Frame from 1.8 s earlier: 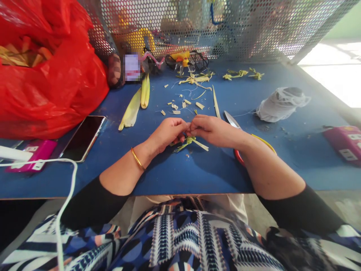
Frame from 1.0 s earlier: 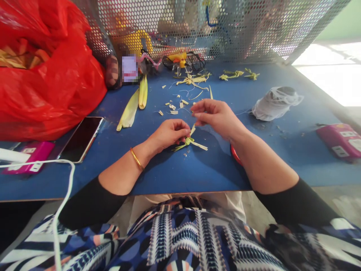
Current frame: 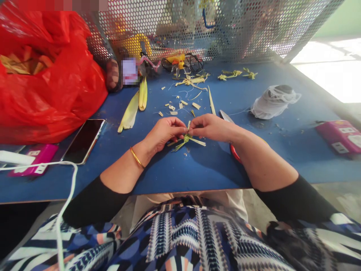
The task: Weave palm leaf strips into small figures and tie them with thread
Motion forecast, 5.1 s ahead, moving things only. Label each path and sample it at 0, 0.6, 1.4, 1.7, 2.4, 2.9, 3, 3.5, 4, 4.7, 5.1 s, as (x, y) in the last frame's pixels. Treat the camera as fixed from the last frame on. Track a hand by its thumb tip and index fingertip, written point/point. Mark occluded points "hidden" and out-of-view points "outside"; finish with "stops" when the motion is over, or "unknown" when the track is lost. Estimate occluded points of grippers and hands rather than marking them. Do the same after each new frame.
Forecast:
small woven palm leaf figure: (187, 139) (185, 138) (186, 135) (186, 135) (183, 133) (181, 131) (181, 132) (184, 131) stops
left hand: (190, 131)/(184, 129) (187, 132)/(184, 129) (185, 127)/(185, 127) (185, 127)/(185, 127) (180, 123)/(178, 124) (176, 124)/(175, 126) (177, 124)/(175, 125) (183, 120)/(177, 119) (181, 123)/(179, 124) (182, 123)/(179, 123) (185, 124)/(182, 122)
right hand: (189, 133)/(192, 136) (191, 132)/(184, 128) (189, 129)/(185, 128) (188, 129)/(187, 130) (199, 131)/(194, 136) (189, 128)/(189, 130) (186, 127)/(187, 129) (185, 123)/(189, 124) (186, 126)/(190, 127) (188, 124)/(190, 125) (187, 123)/(189, 125)

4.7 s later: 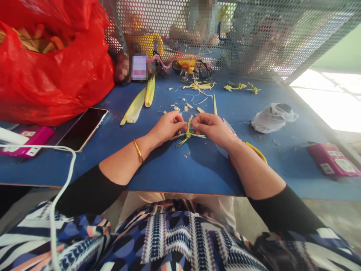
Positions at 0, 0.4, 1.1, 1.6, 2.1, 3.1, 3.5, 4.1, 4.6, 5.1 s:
left hand: (186, 125)/(184, 125) (190, 127)/(187, 124) (191, 133)/(194, 133) (196, 129)/(191, 130) (193, 128)/(191, 129) (192, 131)/(189, 129) (186, 128)/(191, 127) (187, 125)/(190, 126) (188, 125)/(188, 125) (179, 118)/(178, 123)
right hand: (193, 127)/(194, 128) (192, 126)/(194, 128) (193, 127)/(194, 128) (194, 131)/(192, 128) (195, 129)/(193, 131) (192, 131)/(186, 124) (193, 131)/(187, 125) (191, 130)/(187, 127) (192, 127)/(193, 129) (199, 130)/(200, 132)

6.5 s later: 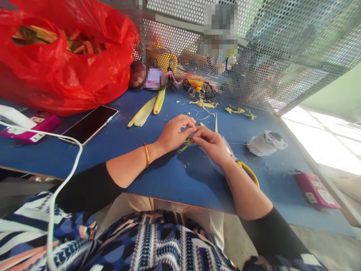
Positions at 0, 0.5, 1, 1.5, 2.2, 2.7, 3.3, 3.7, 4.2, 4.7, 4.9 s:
small woven palm leaf figure: (188, 142) (201, 130) (196, 135) (191, 135) (186, 133) (187, 120) (177, 116) (178, 117) (180, 118) stops
scissors with red and yellow handles: (238, 163) (238, 163) (238, 163) (238, 163) (235, 164) (246, 147) (209, 137) stops
left hand: (194, 129)/(193, 132) (195, 117)/(192, 123) (199, 136)/(199, 135) (196, 132)/(195, 137) (191, 133)/(189, 136) (191, 119)/(189, 121) (179, 114)/(180, 116) (180, 114)/(180, 118) (183, 113)/(182, 117) (184, 116)/(182, 119) (183, 117)/(183, 120)
right hand: (193, 138)/(195, 144) (210, 123)/(208, 128) (209, 125)/(208, 129) (206, 129)/(206, 130) (237, 176)/(238, 172) (238, 159)/(229, 144) (215, 131)/(199, 143) (212, 132)/(198, 144) (206, 135)/(195, 143) (202, 137)/(196, 144) (201, 137)/(197, 144)

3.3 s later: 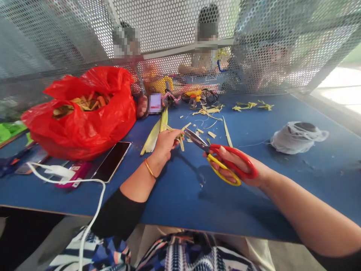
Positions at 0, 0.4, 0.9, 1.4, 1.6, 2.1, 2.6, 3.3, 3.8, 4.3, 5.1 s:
small woven palm leaf figure: (180, 135) (181, 137) (184, 136) (185, 138) (186, 138) (186, 138) (186, 139) (180, 127) (185, 130) stops
left hand: (182, 133)/(183, 135) (183, 133)/(183, 137) (185, 131)/(186, 135) (187, 134)/(187, 137) (186, 135)/(187, 137) (187, 135)/(186, 138) (187, 133)/(187, 136) (185, 127)/(180, 124) (191, 131)/(185, 127) stops
right hand: (218, 147)/(208, 159) (215, 149)/(207, 161) (210, 155)/(204, 160) (206, 157)/(206, 160) (204, 157)/(207, 161) (202, 158)/(207, 162) (200, 159)/(204, 162) (215, 151)/(205, 158) (208, 153)/(207, 160) (205, 153)/(211, 164) (204, 155)/(210, 162)

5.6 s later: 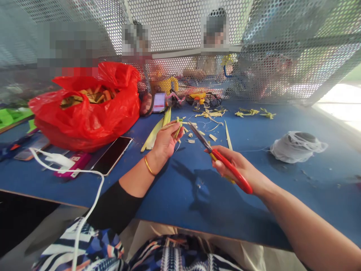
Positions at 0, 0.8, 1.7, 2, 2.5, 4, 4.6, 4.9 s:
small woven palm leaf figure: (179, 125) (183, 126) (183, 128) (186, 128) (192, 140) (202, 137) (201, 141) (202, 141)
scissors with red and yellow handles: (216, 154) (214, 157) (214, 156) (219, 152) (219, 158) (217, 165) stops
left hand: (181, 124)/(176, 122) (182, 125)/(180, 125) (183, 126)/(182, 125) (189, 130)/(185, 128) (193, 144)/(193, 141) (200, 141)/(198, 137) (203, 145)/(205, 143) (202, 143)/(205, 145)
right hand: (208, 164)/(206, 157) (204, 162)/(205, 155) (204, 160)/(209, 160) (209, 161)/(209, 148) (210, 166)/(211, 156) (210, 143)/(211, 139) (199, 140)/(205, 143) (199, 140)/(205, 144)

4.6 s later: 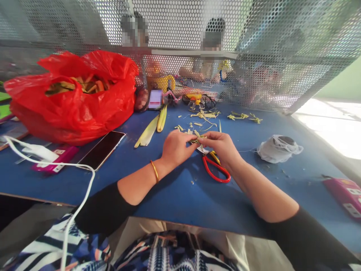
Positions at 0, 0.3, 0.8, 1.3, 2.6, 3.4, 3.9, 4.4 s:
left hand: (198, 143)/(200, 142) (197, 142)/(201, 143) (198, 140)/(201, 142) (203, 137)/(201, 141) (200, 135)/(196, 137) (201, 137)/(196, 136) (200, 134)/(197, 139) (203, 139)/(196, 139)

